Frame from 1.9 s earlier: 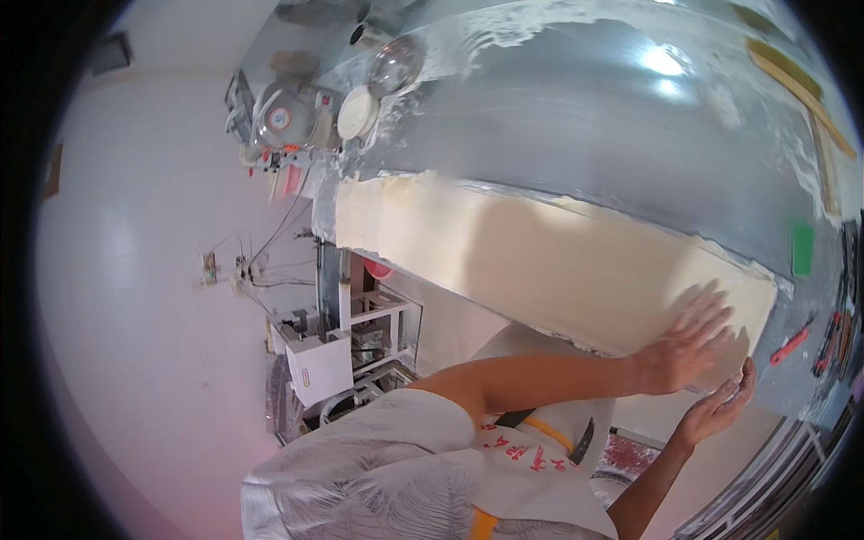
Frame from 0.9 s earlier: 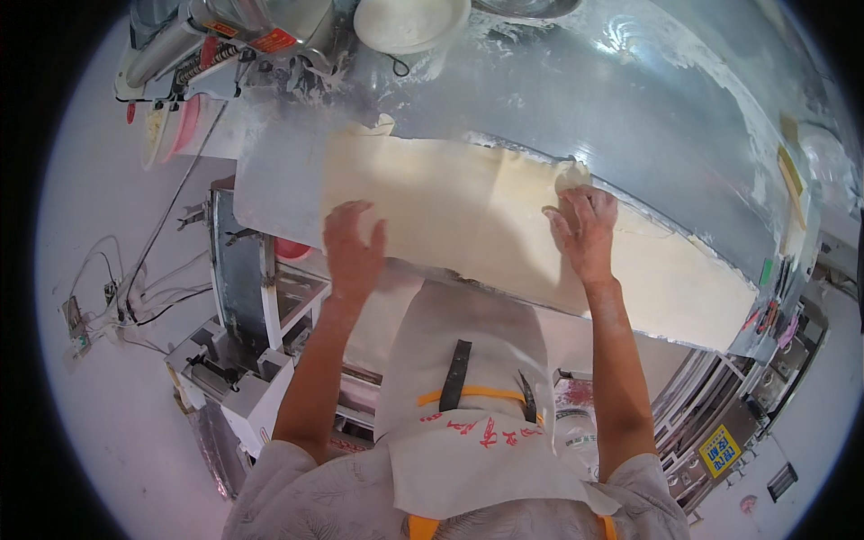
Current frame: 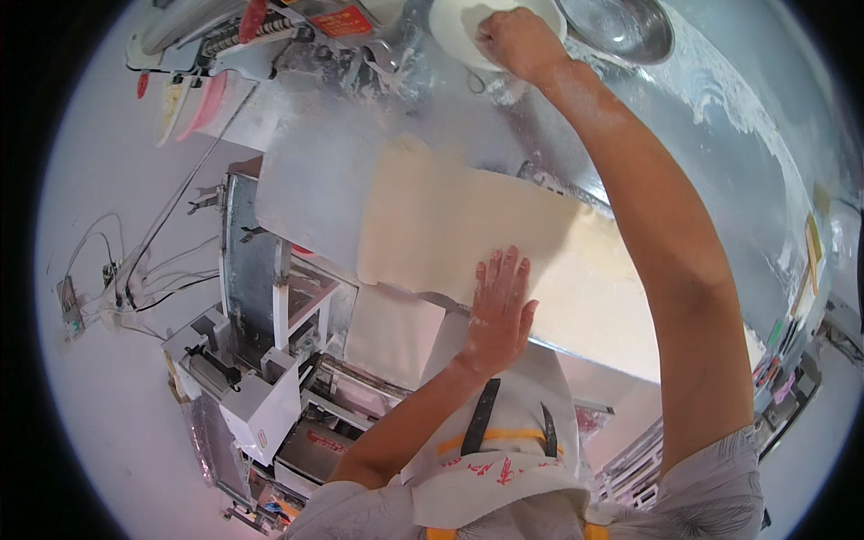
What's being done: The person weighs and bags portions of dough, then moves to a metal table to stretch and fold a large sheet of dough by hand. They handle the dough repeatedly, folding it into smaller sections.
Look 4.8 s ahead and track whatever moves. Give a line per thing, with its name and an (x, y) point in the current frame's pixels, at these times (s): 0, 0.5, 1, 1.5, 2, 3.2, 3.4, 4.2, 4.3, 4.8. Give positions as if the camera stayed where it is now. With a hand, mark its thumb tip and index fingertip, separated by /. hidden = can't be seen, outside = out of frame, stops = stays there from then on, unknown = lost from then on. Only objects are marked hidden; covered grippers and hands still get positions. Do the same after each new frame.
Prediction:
long layered dough sheet: (527, 256) (564, 270) (570, 280) (547, 265) (544, 266) (621, 306) (628, 309) (636, 311) (639, 314) (665, 326)
left hand: (531, 305)/(525, 262) (517, 309)/(529, 275) (503, 318)/(515, 288) (371, 253)/(345, 229) (389, 237)/(368, 235) (586, 310)/(571, 293) (596, 326)/(598, 307) (579, 299)/(571, 288) (577, 299)/(567, 290) (566, 293)/(554, 288)
right hand: (486, 36)/(493, 38) (592, 252)/(599, 223) (517, 249)/(553, 203) (541, 234)/(573, 200) (513, 286)/(516, 259) (633, 318)/(643, 306) (633, 320)/(634, 309) (691, 336)/(694, 334) (688, 336)/(695, 336) (664, 345)/(676, 339)

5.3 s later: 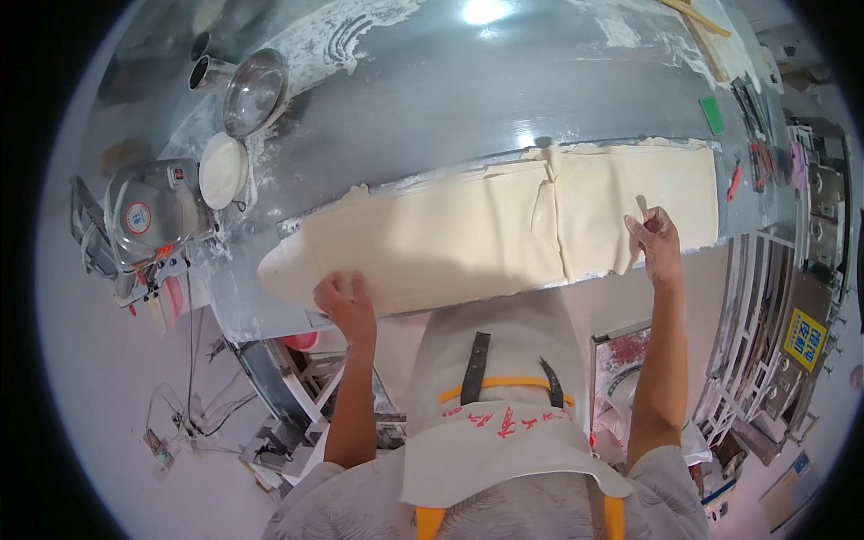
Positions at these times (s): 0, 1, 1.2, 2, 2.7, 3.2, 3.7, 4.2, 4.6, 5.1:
long layered dough sheet: (493, 227) (492, 229) (456, 241) (474, 235) (466, 235) (466, 238) (496, 232) (506, 227) stops
shorter thin dough sheet: hidden hidden hidden hidden hidden hidden (575, 210) (590, 210) (593, 209) (601, 208)
left hand: (359, 279)/(342, 278) (315, 267)/(318, 272) (318, 261)/(316, 268) (325, 270)/(326, 286) (325, 262)/(321, 278) (324, 261)/(322, 280) (315, 263)/(315, 282) (309, 262)/(309, 279) stops
right hand: (628, 219)/(638, 218) (608, 222)/(621, 223) (603, 209)/(604, 204) (571, 224)/(586, 226) (522, 223)/(536, 215) (599, 211)/(603, 202) (675, 192)/(672, 194) (680, 198)/(685, 203) (686, 199)/(694, 200) (640, 211)/(650, 205)

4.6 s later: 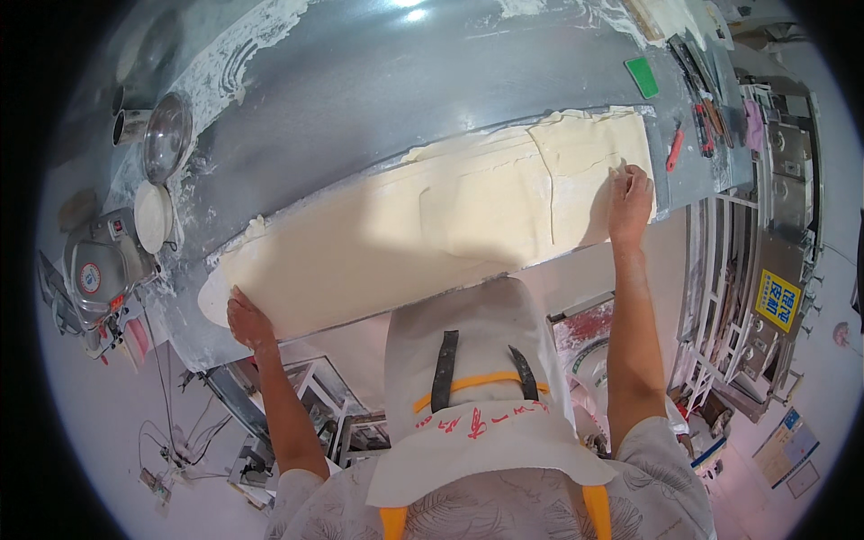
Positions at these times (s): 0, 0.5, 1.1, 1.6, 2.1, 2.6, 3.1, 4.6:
shorter thin dough sheet: (506, 196) (509, 196) (543, 191) (572, 188) (538, 206) (535, 223) (657, 196) (653, 247)
left hand: (237, 289)/(243, 304) (238, 289)/(242, 303) (266, 272)/(264, 282) (450, 226)/(413, 227) (444, 243)/(444, 230) (481, 254)/(484, 249) (682, 273)/(677, 243) (768, 297)/(753, 218)
right hand: (614, 173)/(624, 173) (555, 193)/(567, 185) (672, 169)/(666, 169) (672, 195)/(668, 192) (549, 223)/(552, 202) (593, 183)/(591, 172) (682, 163)/(679, 161) (651, 208)/(625, 199)

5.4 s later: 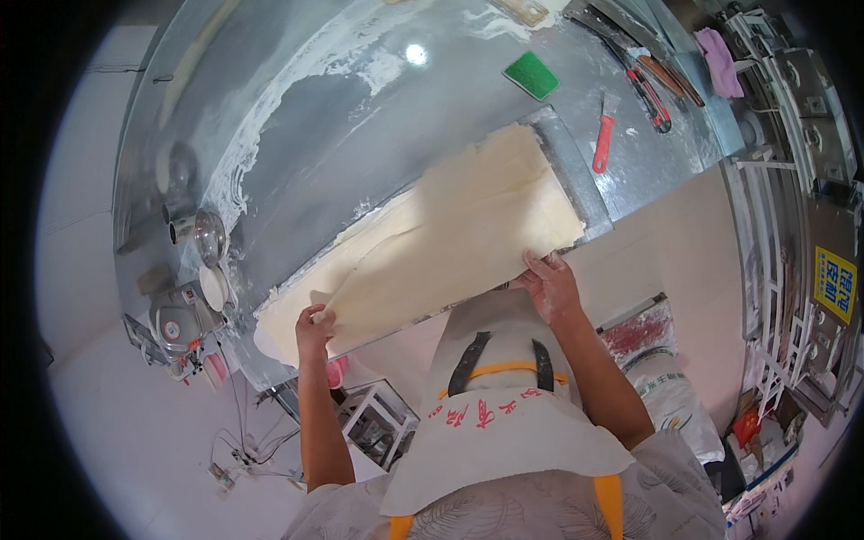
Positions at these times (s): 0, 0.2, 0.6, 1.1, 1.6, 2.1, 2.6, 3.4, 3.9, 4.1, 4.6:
shorter thin dough sheet: (452, 229) (473, 216) (484, 226) (498, 221) (498, 215) (504, 215) (482, 213) (479, 216) (462, 229) (444, 233) (428, 248)
left hand: (327, 312)/(322, 305) (373, 248)/(367, 237) (507, 186)/(504, 163) (490, 170)/(486, 160) (504, 163)/(499, 149) (513, 172)/(514, 154) (454, 146)/(451, 126) (476, 155)/(477, 150) (394, 240)/(389, 229) (391, 248)/(385, 238) (400, 246)/(397, 241)
right hand: (531, 253)/(526, 242) (540, 252)/(539, 239) (550, 247)/(547, 232) (546, 254)/(540, 241) (571, 241)/(563, 224) (568, 242)/(560, 227) (574, 238)/(585, 234) (569, 214)/(574, 207) (540, 211)/(538, 199) (463, 214)/(448, 203) (452, 221)/(437, 217)

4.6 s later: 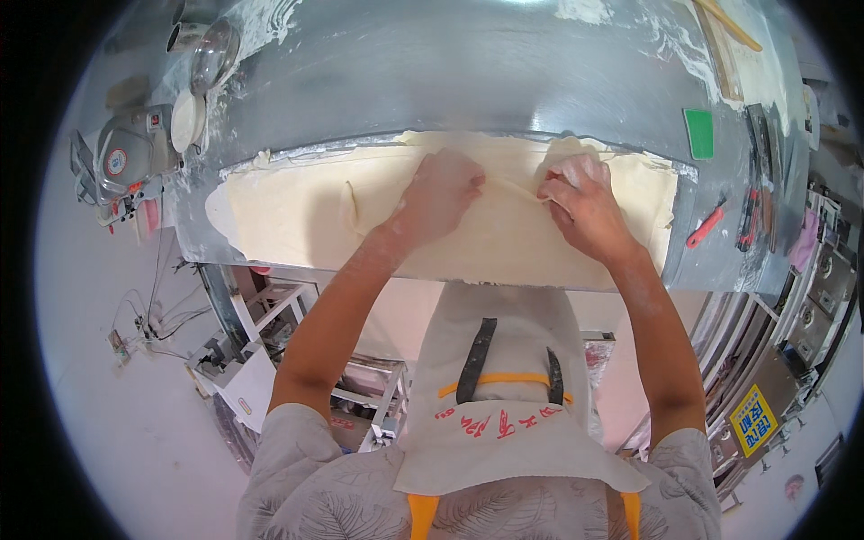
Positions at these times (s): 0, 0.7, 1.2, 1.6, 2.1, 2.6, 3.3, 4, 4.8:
shorter thin dough sheet: (513, 216) (508, 213) (475, 210) (452, 209) (441, 210) (447, 217) (448, 214) (474, 215) (475, 211)
left hand: (475, 192)/(478, 185) (487, 178)/(491, 171) (355, 203)/(336, 210) (358, 214)/(349, 218) (343, 212)/(327, 203) (352, 220)/(341, 213) (328, 209)/(317, 205) (375, 241)/(369, 255) (372, 239)/(356, 242)
right hand: (558, 205)/(548, 192) (548, 183)/(549, 171) (547, 174)/(555, 164) (555, 171)/(559, 160) (558, 170)/(562, 160) (560, 171)/(569, 161) (554, 172)/(565, 160) (494, 275)/(465, 248) unknown

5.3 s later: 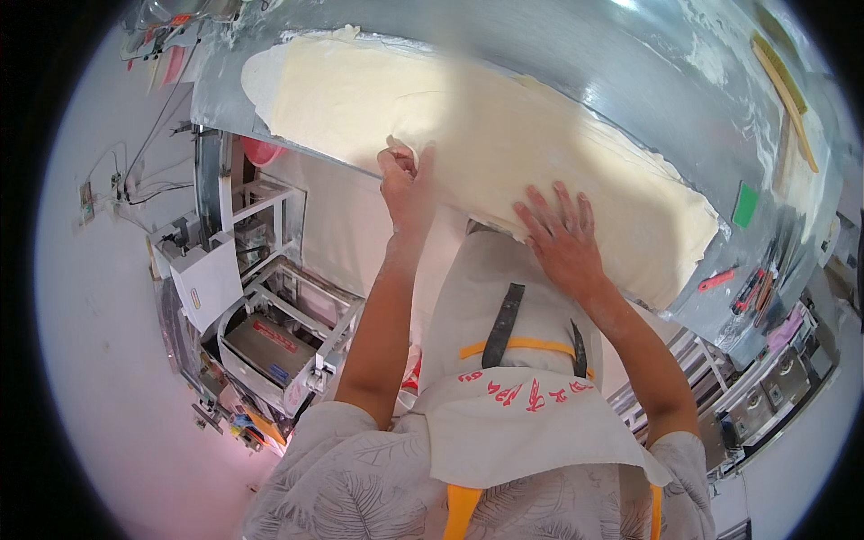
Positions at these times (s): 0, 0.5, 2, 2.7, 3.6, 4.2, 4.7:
long layered dough sheet: (486, 148) (486, 148) (481, 138) (444, 116) (461, 120) (456, 123) (464, 128)
shorter thin dough sheet: (553, 178) (559, 179) (584, 185) (515, 157) hidden hidden hidden
left hand: (428, 149)/(411, 156) (431, 161)/(410, 144) (509, 144)/(490, 105) (272, 76)/(260, 84) (348, 111)/(324, 78) (343, 112)/(338, 96) (339, 123)/(334, 105)

